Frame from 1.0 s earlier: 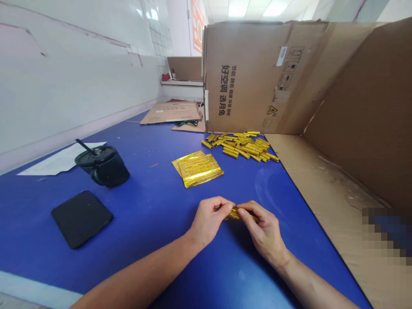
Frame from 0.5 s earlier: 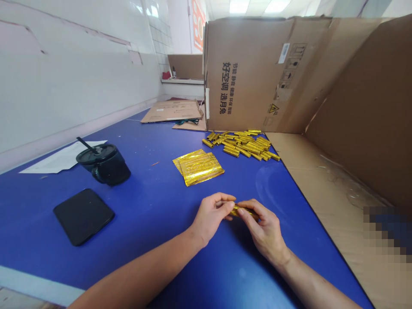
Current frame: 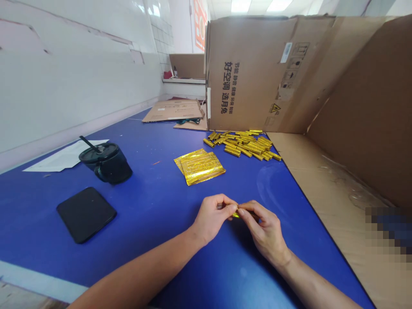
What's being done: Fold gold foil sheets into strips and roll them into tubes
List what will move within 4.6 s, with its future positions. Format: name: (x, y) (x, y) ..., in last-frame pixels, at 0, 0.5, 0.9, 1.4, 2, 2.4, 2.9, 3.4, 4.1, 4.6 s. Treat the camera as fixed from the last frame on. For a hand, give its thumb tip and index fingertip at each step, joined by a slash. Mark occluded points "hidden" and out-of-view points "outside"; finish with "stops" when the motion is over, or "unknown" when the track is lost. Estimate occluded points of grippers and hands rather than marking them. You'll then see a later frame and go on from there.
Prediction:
folded gold foil tube: (236, 213) (236, 208) (236, 209) (236, 207) (235, 209) (240, 205) (238, 204) (238, 203) (236, 201) (235, 204)
left hand: (238, 208)/(238, 209) (236, 204)/(236, 203) (236, 204)/(237, 204) (235, 200)/(233, 199) (233, 199)/(230, 203) (230, 194)/(232, 191) (237, 209)/(241, 199) (233, 208)/(240, 195) (233, 202)/(233, 194) (237, 206)/(237, 203)
right hand: (241, 212)/(237, 214) (243, 208)/(239, 205) (245, 206)/(239, 207) (245, 207)/(241, 203) (243, 209)/(238, 211) (249, 198)/(244, 204) (248, 201)/(241, 202) (241, 211)/(234, 200) (245, 207)/(244, 194) (242, 209)/(237, 206)

